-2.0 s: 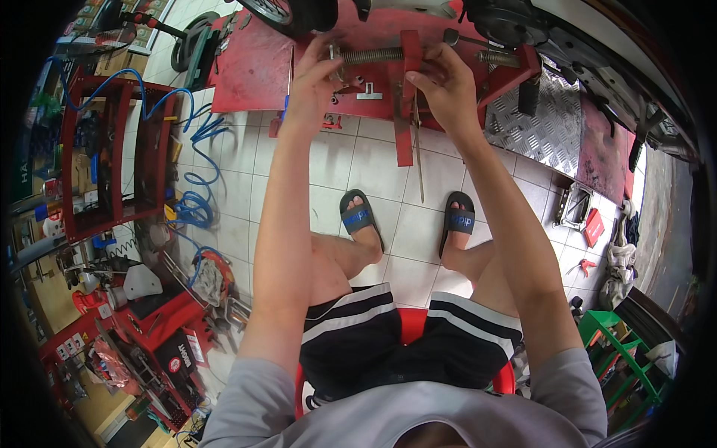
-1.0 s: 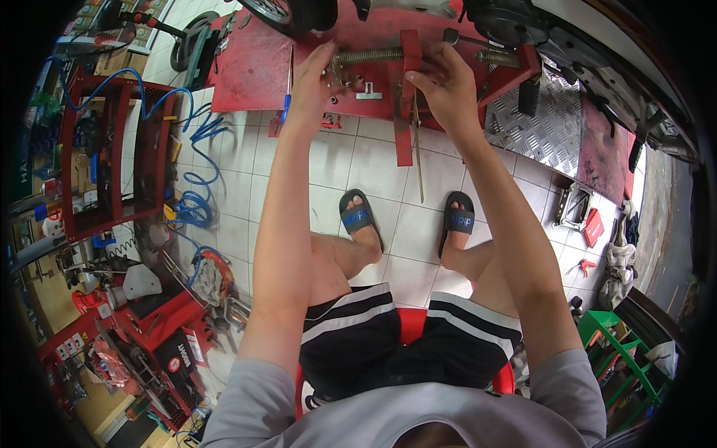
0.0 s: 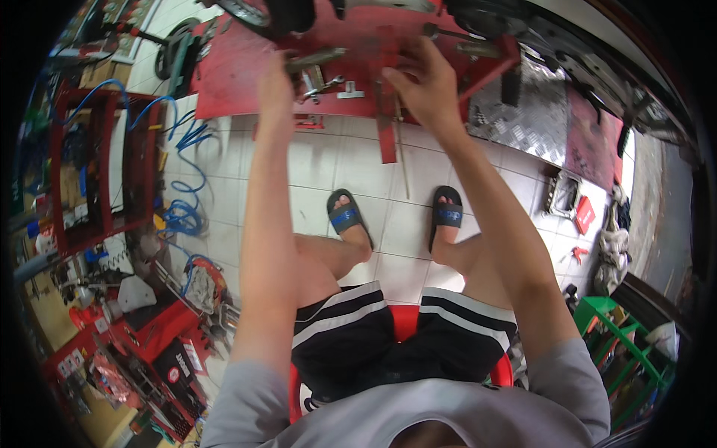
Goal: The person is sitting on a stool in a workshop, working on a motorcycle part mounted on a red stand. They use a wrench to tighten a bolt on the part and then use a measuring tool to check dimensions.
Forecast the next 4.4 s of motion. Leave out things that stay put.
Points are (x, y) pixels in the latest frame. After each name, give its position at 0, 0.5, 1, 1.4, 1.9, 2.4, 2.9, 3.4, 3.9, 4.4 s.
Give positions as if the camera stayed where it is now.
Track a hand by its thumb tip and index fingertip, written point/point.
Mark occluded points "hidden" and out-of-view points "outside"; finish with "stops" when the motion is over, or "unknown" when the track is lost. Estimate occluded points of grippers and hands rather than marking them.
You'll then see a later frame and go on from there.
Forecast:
threaded steel bolt with pointed tip: (315, 58) (438, 118) (535, 139) (520, 134) (509, 131) stops
threaded screw with round disc: (479, 49) (479, 49) (479, 49) (479, 49) (479, 49) (466, 47) (454, 56) (452, 56) (453, 54) (437, 55)
red metal stand: (435, 90) (435, 90) (435, 90) (435, 90) (435, 90) (408, 96) stops
left hand: (278, 53)/(301, 56) (380, 68)/(406, 83) (414, 149)/(397, 142) (409, 143)/(389, 140) (405, 85)/(378, 73) (380, 61)/(360, 55) (396, 58)/(383, 60) (424, 53)/(427, 43) (424, 53)/(421, 36) (429, 53)/(421, 42)
right hand: (387, 69)/(398, 46) (404, 106)/(420, 86) (536, 124)/(536, 128) (509, 125)/(517, 137) (520, 100)/(522, 106) (503, 64)/(504, 39) (484, 74)/(486, 52) (476, 79)/(483, 51) (517, 77)/(518, 40) (423, 275)/(427, 257)

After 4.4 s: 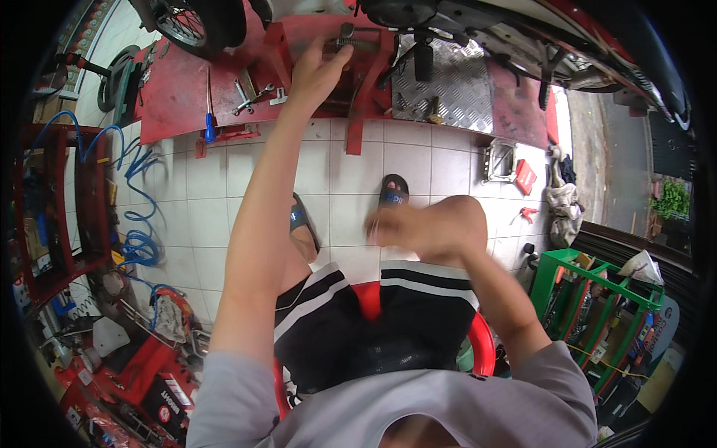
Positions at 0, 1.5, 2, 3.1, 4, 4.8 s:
threaded screw with round disc: (356, 47) (365, 46) (363, 45) (372, 49) (369, 48) (379, 47)
left hand: (350, 46)/(343, 39) (343, 36)/(344, 59) (353, 47)/(347, 36) (348, 42)/(347, 39) (343, 44)/(341, 39) (352, 36)/(353, 30)
right hand: (370, 240)/(372, 228) (392, 363)/(402, 336) (365, 352)/(363, 325) (432, 68)/(411, 70) (434, 53)/(414, 43) (442, 55)/(422, 39)

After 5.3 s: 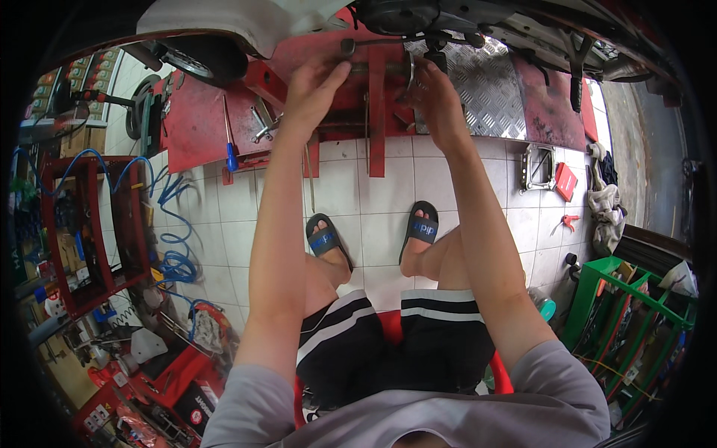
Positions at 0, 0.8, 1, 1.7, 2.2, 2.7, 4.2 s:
threaded screw with round disc: (376, 69) (385, 71) (383, 69) (385, 67) (392, 69) (388, 69) (398, 68)
left hand: (343, 68)/(345, 58) (353, 77)/(354, 55) (350, 71)/(352, 52) (350, 67)/(350, 53) (356, 73)/(354, 56) (380, 79)/(362, 55) (380, 74)/(367, 57)
right hand: (430, 65)/(405, 60) (430, 65)/(405, 62) (431, 66)/(406, 62) (436, 64)/(408, 62) (439, 65)/(409, 67) (466, 63)/(430, 43) (469, 64)/(438, 56)

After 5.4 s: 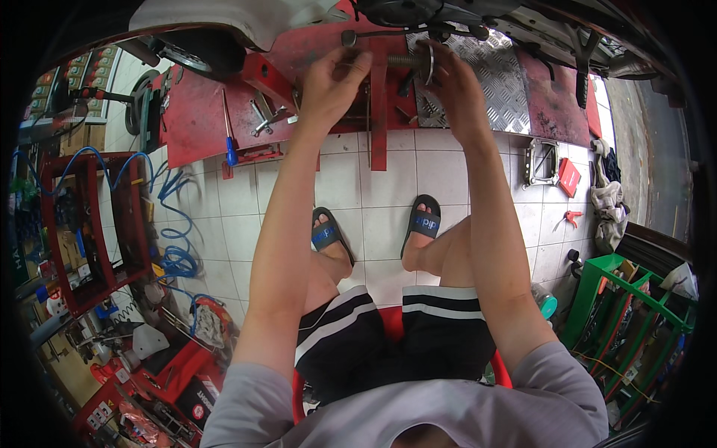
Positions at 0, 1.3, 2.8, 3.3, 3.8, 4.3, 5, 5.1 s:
right hand: (460, 54)/(427, 52) (485, 56)/(444, 40) (478, 57)/(441, 36) (471, 59)/(433, 39) (472, 58)/(435, 40) (485, 65)/(458, 30) (505, 68)/(471, 34) (502, 67)/(468, 34)

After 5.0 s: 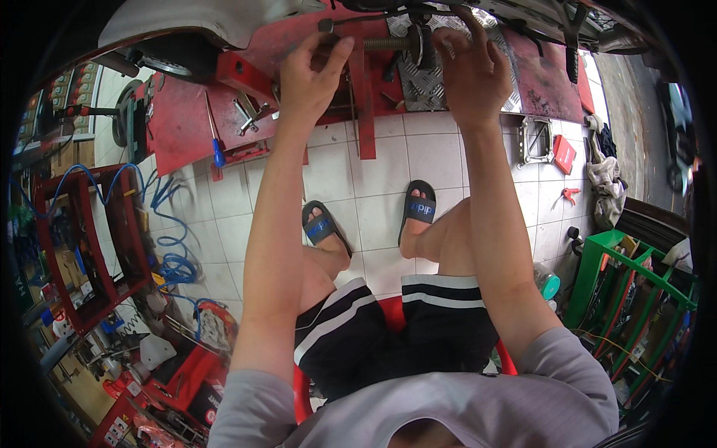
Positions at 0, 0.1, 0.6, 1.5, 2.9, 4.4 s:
left hand: (348, 41)/(339, 45) (349, 41)/(339, 45) (347, 41)/(338, 45) (362, 46)/(342, 46) stops
right hand: (486, 44)/(448, 13) (483, 43)/(445, 13) (461, 39)/(426, 33) (458, 34)/(419, 18) (464, 35)/(427, 16) (435, 32)/(406, 31)

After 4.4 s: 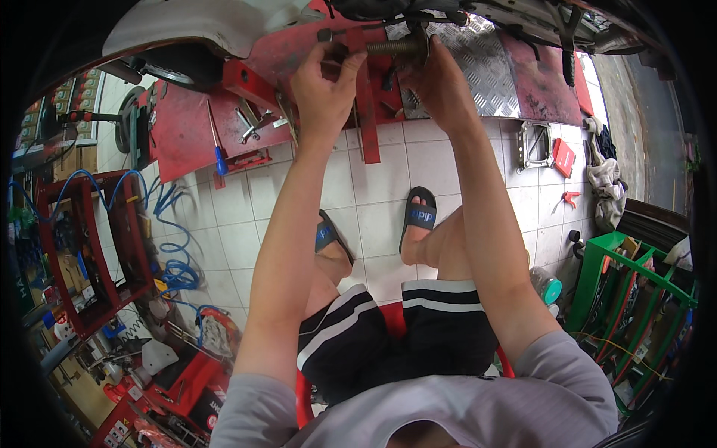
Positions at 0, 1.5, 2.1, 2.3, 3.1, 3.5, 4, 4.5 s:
right hand: (433, 40)/(404, 39) (452, 39)/(419, 32) (461, 38)/(414, 26) (462, 38)/(412, 24) (455, 40)/(409, 33) (457, 41)/(410, 31) (448, 38)/(403, 36) (435, 39)/(412, 42)

